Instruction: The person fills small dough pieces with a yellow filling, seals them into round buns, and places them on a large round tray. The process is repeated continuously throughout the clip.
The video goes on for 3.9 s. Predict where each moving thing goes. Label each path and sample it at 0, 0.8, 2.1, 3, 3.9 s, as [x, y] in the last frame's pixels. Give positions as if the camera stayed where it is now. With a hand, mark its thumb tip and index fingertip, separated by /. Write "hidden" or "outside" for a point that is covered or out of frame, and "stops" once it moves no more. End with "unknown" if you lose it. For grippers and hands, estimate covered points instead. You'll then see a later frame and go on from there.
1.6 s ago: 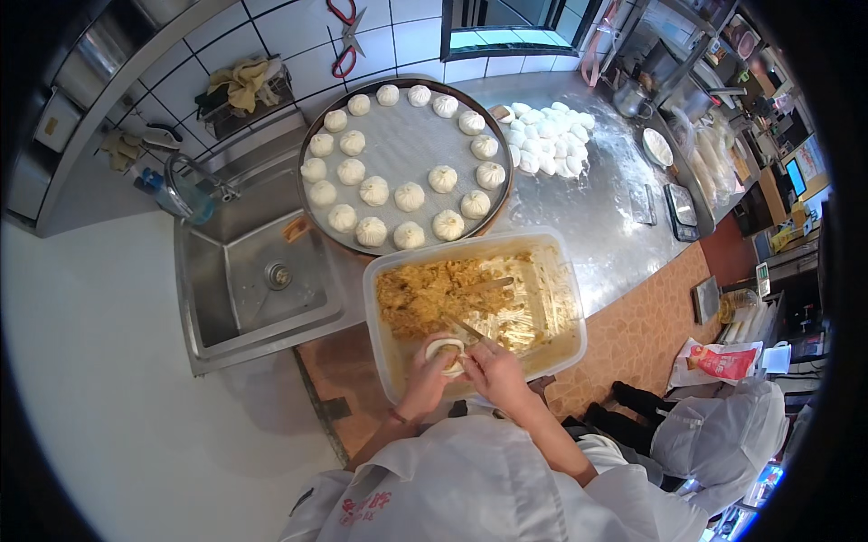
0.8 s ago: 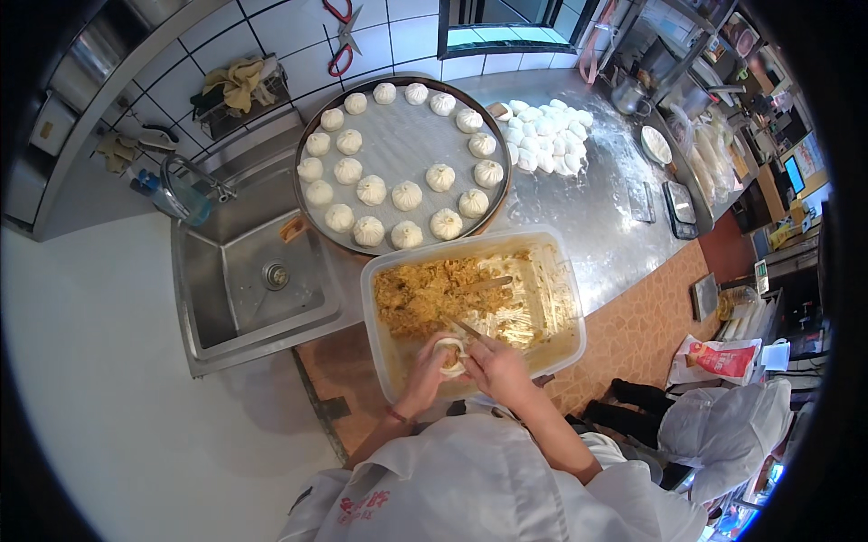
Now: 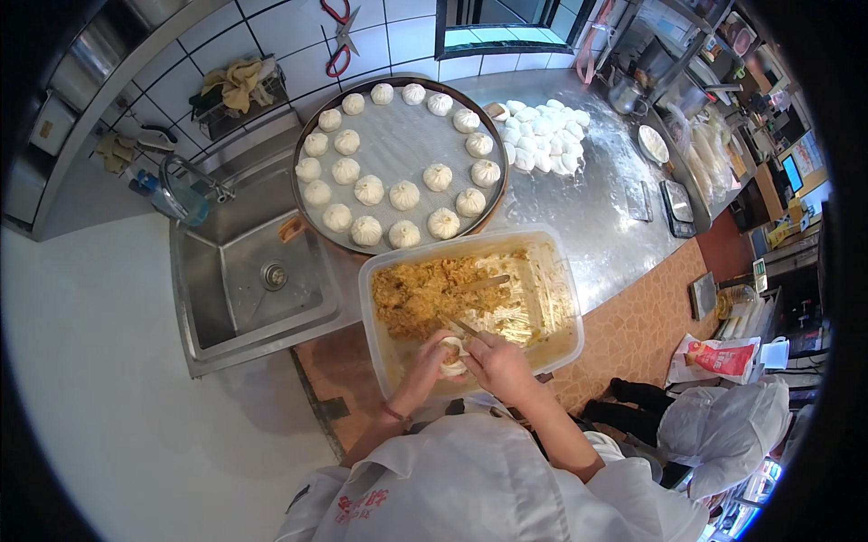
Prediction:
left hand: [449, 347]/[461, 341] [406, 325]/[451, 329] [413, 332]/[455, 340] [418, 324]/[454, 341] [439, 332]/[452, 340]

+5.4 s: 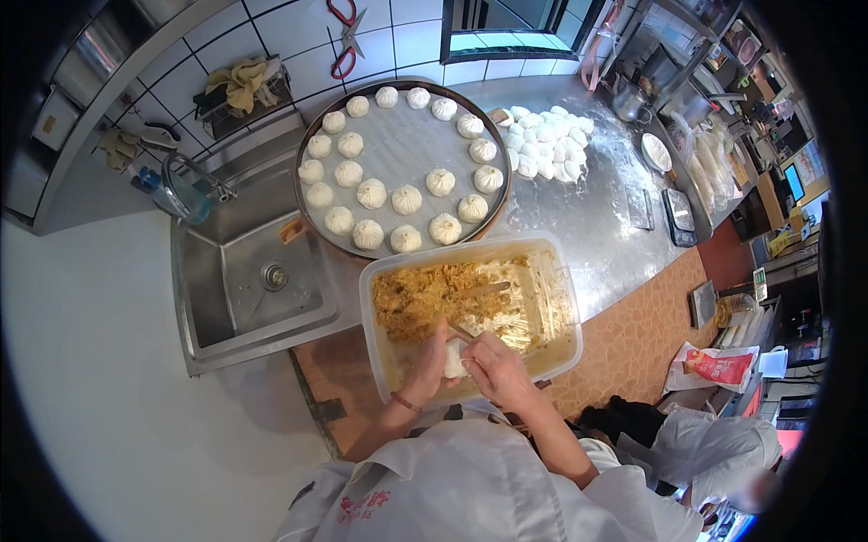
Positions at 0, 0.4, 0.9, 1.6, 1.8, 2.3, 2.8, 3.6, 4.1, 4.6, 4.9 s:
pleated filled bun: [456, 356] [460, 352] [460, 351] [452, 349] [447, 346] [447, 344] [443, 342] [474, 344] [481, 338] [457, 346] [432, 343]
wooden filling spatula: [464, 332] [466, 330] [468, 326] [465, 325] [467, 327] [474, 333] [500, 337] hidden hidden [488, 348] [468, 334]
left hand: [442, 323]/[471, 343] [441, 323]/[470, 336] [436, 315]/[471, 330] [419, 318]/[457, 328] [413, 316]/[455, 328] [411, 316]/[453, 327] [403, 315]/[453, 318] [428, 312]/[474, 288] [430, 319]/[488, 311] [416, 319]/[464, 319] [388, 318]/[430, 308]
right hand: [467, 362]/[470, 354] [471, 356]/[475, 351] [470, 350]/[473, 347] [466, 343]/[464, 334] [473, 349]/[477, 339] [458, 361]/[464, 356] [509, 346]/[511, 313] [489, 333]/[482, 289] [511, 313]/[497, 273] [498, 345]/[502, 332] [464, 371]/[457, 319]

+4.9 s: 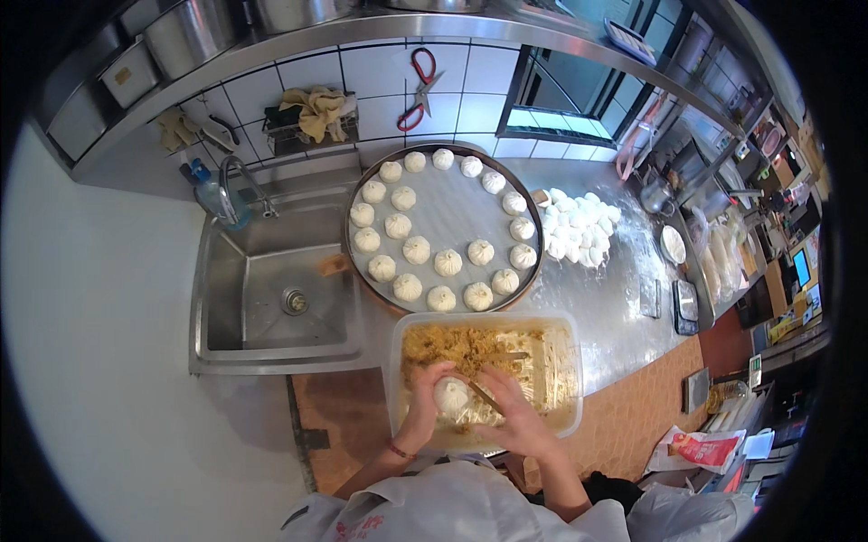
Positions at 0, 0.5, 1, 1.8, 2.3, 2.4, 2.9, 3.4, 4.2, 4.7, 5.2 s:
pleated filled bun: [452, 396] [453, 365] [488, 215] [482, 225] [480, 226] [481, 226] [486, 221] stops
dough piece / bun wrapper: hidden hidden hidden hidden hidden hidden hidden hidden [579, 266] [583, 270] [606, 296]
small white dough piece: hidden hidden hidden hidden hidden hidden hidden hidden [566, 265] [570, 266] [595, 289]
left hand: [416, 367]/[452, 364] [429, 342]/[435, 324] [400, 383]/[369, 362] [401, 385]/[383, 364] [411, 388]/[390, 363] [414, 388]/[391, 361] [408, 391]/[385, 366] [406, 382]/[380, 359] [394, 388]/[366, 365] [389, 388]/[365, 365] [399, 390]/[375, 367]
right hand: [477, 424]/[480, 378] [452, 383]/[444, 349] [482, 230]/[488, 207] [478, 241]/[486, 217] [478, 242]/[471, 222] [480, 243]/[470, 219] [536, 267]/[537, 247] [597, 329]/[599, 322] [576, 269]/[583, 269] [581, 277]/[588, 263] [606, 296]/[602, 289]

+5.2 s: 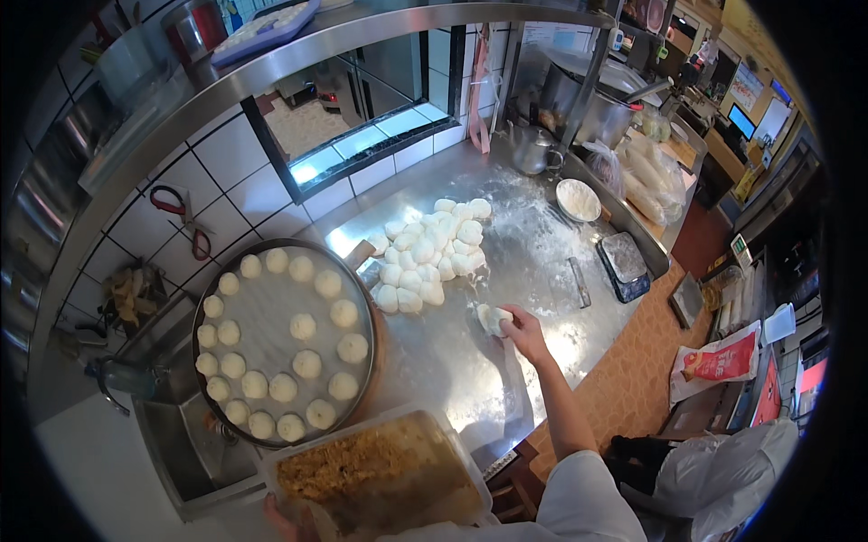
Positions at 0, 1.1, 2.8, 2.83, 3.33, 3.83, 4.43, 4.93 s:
dough piece / bun wrapper: [500, 324] [496, 363] [515, 381] [519, 378] [509, 377] hidden hidden hidden
small white dough piece: [487, 316] [465, 325] stops
right hand: [501, 324]/[495, 314] [494, 350]/[505, 322] [522, 351]/[520, 339] [526, 348]/[525, 335] [499, 348]/[502, 332] [479, 346]/[498, 320] [489, 363]/[502, 340] [495, 358]/[507, 335]

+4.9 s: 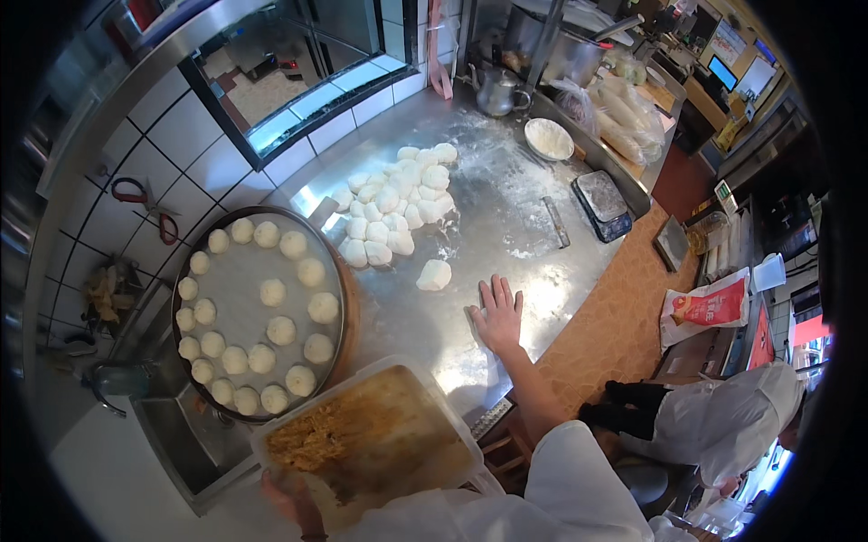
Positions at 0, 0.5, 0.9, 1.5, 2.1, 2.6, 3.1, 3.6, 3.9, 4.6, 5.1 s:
wooden filling spatula: hidden hidden hidden hidden hidden [370, 461] [357, 471] [359, 453] [358, 457] [363, 485] [349, 494]
dough piece / bun wrapper: hidden hidden hidden [493, 323] [376, 460] [310, 507] [309, 520] [313, 524] [317, 521] [318, 521] [322, 516]
left hand: [300, 488]/[267, 472] [299, 479]/[265, 468] [299, 482]/[266, 471] [303, 480]/[268, 469] [312, 462]/[342, 441] [272, 505]/[307, 483] [290, 518]/[302, 505] [298, 526]/[307, 513] [300, 522]/[310, 509] [301, 522]/[310, 509] [307, 517]/[314, 504]
right hand: [473, 308]/[484, 282] [461, 293]/[475, 267] [471, 308]/[483, 286] [491, 321]/[500, 310] [387, 459]/[396, 451] [378, 470]/[373, 454] [379, 476]/[354, 469] [383, 455]/[347, 451] [377, 460]/[346, 452] [371, 482]/[359, 481] [367, 495]/[354, 489]

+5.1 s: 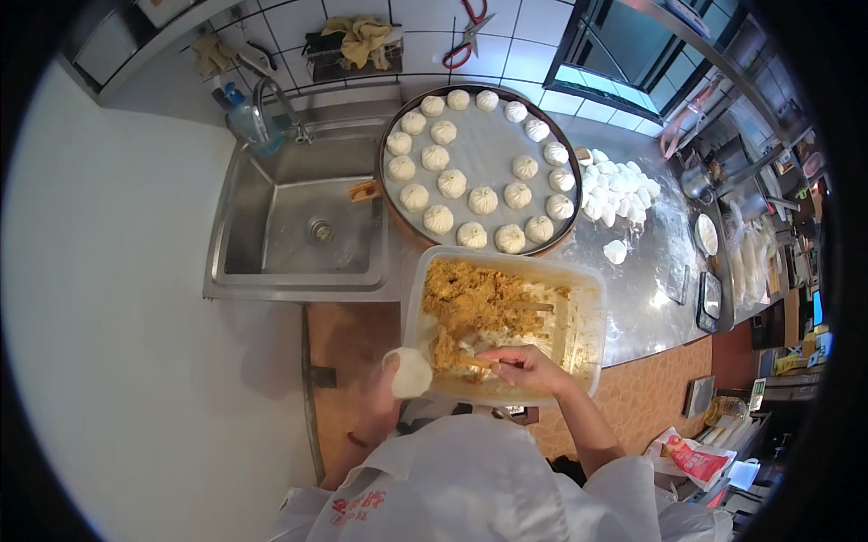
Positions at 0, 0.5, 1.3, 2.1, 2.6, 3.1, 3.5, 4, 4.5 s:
wooden filling spatula: [472, 360] [477, 345] [476, 348] [471, 364] [454, 368] [462, 370] [480, 353] [497, 359] [486, 353]
dough piece / bun wrapper: [407, 373] [453, 329] [457, 328] [406, 334] [374, 365] [387, 364] [457, 347] [458, 338] [458, 339]
left hand: [400, 362]/[408, 355] [465, 333]/[461, 312] [450, 320]/[470, 315] [390, 322]/[407, 310] [359, 354]/[379, 346] [374, 352]/[390, 345] [441, 328]/[462, 321] [451, 327]/[463, 317] [457, 336]/[459, 318]
right hand: [494, 369]/[480, 358] [496, 379]/[484, 352] [486, 380]/[486, 361] [492, 375]/[487, 366] [472, 377]/[464, 374] [482, 373]/[471, 370] [503, 381]/[495, 358] [520, 393]/[518, 373] [503, 385]/[499, 364]

